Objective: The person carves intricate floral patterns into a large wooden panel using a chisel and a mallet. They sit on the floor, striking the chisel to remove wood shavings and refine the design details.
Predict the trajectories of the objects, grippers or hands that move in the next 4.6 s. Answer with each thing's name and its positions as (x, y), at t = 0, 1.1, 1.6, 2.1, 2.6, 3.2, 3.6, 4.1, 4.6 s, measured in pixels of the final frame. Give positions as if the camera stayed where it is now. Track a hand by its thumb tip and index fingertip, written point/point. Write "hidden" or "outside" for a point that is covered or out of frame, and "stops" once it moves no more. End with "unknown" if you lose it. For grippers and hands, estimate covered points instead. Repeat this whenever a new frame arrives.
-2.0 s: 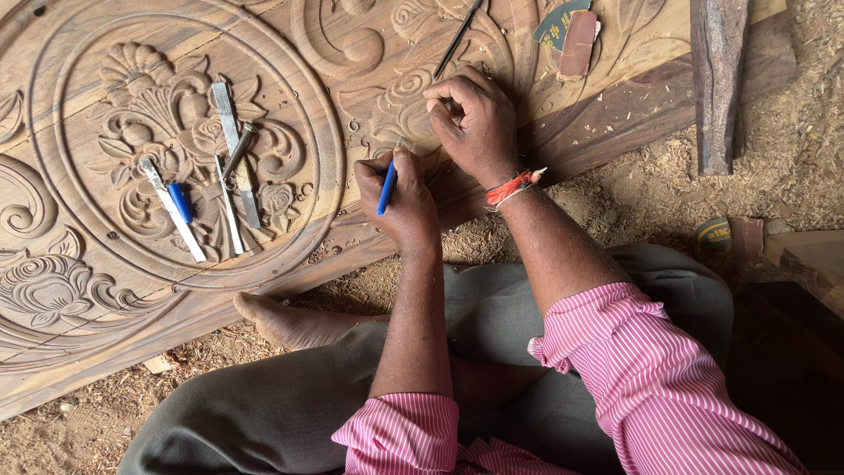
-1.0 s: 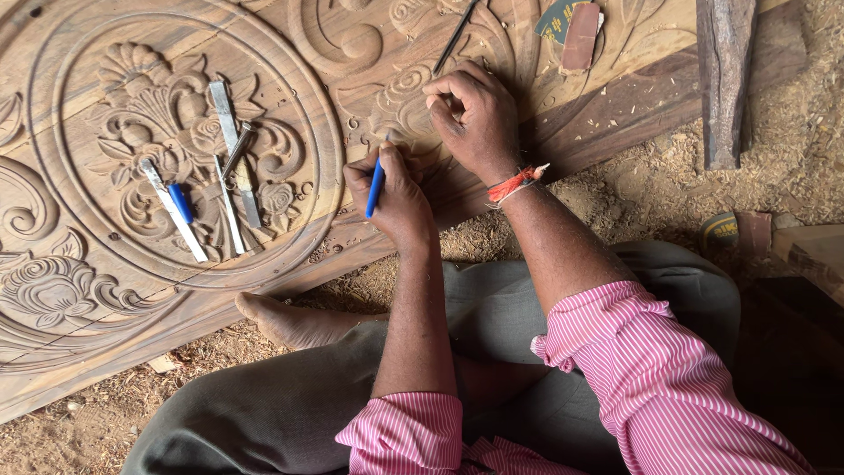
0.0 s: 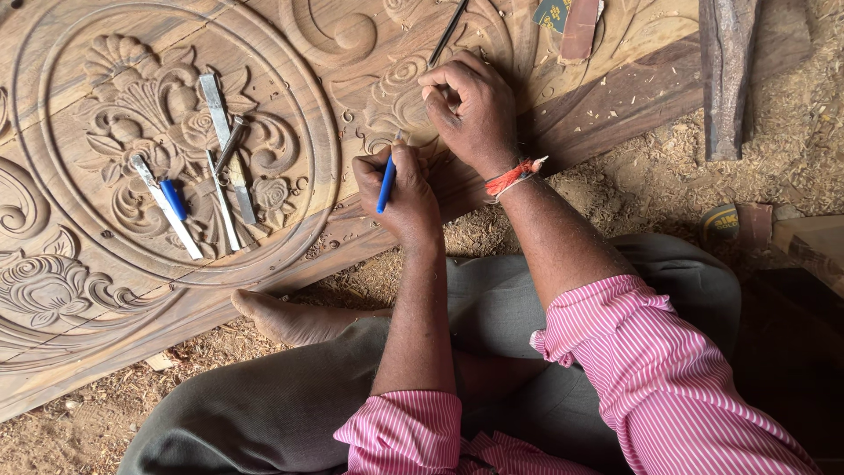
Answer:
blue-handled carving chisel: (388, 177) (396, 181) (401, 180) (402, 181) (312, 146) (316, 141) (322, 141) (331, 147) (344, 149)
left hand: (397, 142)/(395, 158) (399, 145)/(401, 163) (405, 143)/(404, 164) (407, 144)/(407, 163) (315, 109)/(317, 109) (323, 107)/(323, 106) (331, 105)/(333, 110) (339, 111)/(341, 115) (352, 113)/(351, 117)

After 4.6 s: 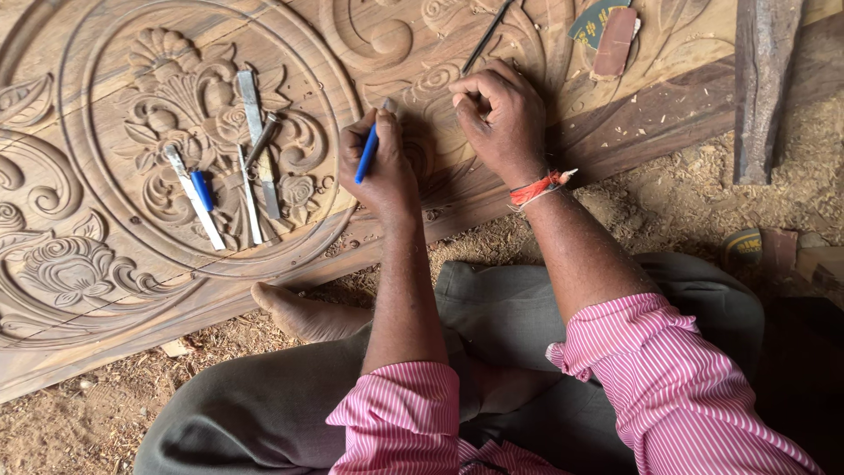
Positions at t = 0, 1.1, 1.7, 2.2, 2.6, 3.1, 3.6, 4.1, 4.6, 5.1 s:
blue-handled carving chisel: (369, 149) (362, 153) (367, 134) (369, 136) (397, 183) (508, 132) (390, 89) (393, 77) stops
left hand: (380, 114)/(378, 117) (378, 115)/(378, 115) (392, 104)/(389, 105) (390, 106)/(389, 109) (400, 141)/(397, 158) (396, 175)/(346, 162) (391, 169)/(347, 152) (388, 164)/(341, 148) stops
right hand: (460, 94)/(457, 87) (460, 95)/(457, 89) (458, 92)/(457, 88) (460, 93)/(458, 87) (416, 142)/(402, 130) (457, 136)/(447, 132) (369, 106)/(365, 100) (374, 99)/(372, 99) (377, 97)/(377, 101) (381, 100)/(385, 105)

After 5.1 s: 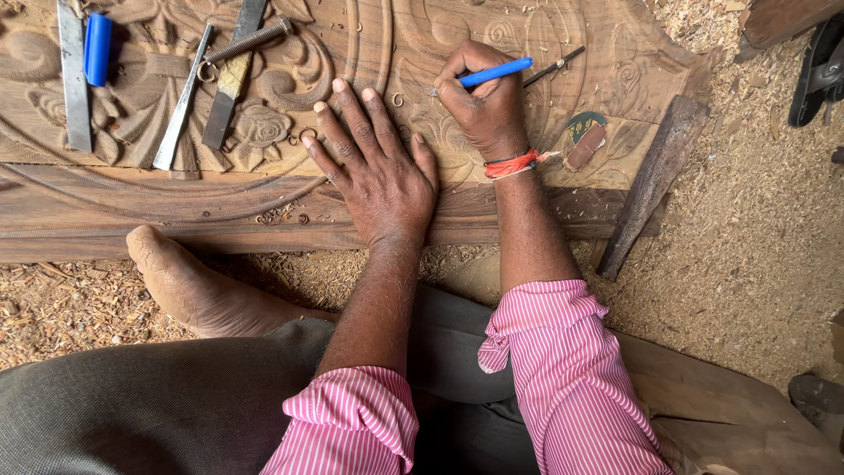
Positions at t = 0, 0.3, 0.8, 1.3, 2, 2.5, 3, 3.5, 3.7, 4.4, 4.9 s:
blue-handled carving chisel: (485, 75) (489, 76) (501, 150) (486, 121) (487, 120) (491, 127) (488, 126) (632, 198) (576, 188) (486, 157) (486, 159)
left hand: (414, 135)/(361, 89) (417, 136)/(362, 90) (400, 141)/(353, 90) (403, 143)/(353, 91) (403, 143)/(353, 90) (402, 144)/(354, 92) (404, 144)/(355, 92) stops
right hand: (444, 80)/(448, 87) (446, 78)/(450, 85) (471, 132)/(473, 122) (450, 111)/(453, 101) (445, 112)/(450, 107) (454, 121)/(457, 120) (452, 116)/(456, 112) (648, 185)/(639, 168) (572, 164)/(569, 151) (458, 144)/(463, 137) (455, 146)/(460, 143)

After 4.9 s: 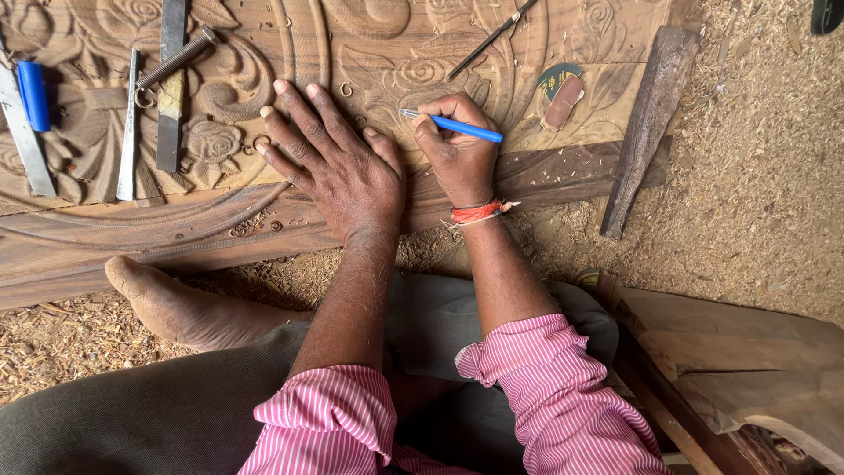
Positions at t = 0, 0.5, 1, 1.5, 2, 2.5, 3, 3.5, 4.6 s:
blue-handled carving chisel: (455, 125) (479, 120) (459, 123) (455, 118) (455, 117) (453, 118) (432, 113) (439, 111) (449, 113)
right hand: (421, 117)/(425, 112) (440, 107)/(446, 105) (424, 114)/(430, 113) (419, 111)/(425, 106) (420, 112)/(424, 105) (418, 113)/(423, 109) (395, 110)/(399, 105) (400, 106)/(406, 104) (413, 105)/(419, 108)

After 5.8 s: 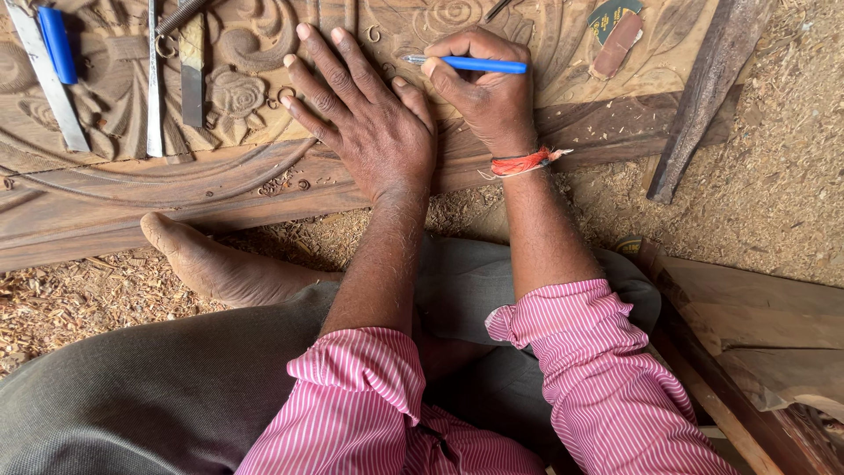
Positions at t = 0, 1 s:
right hand: (427, 62)/(434, 54) (448, 56)/(453, 59)

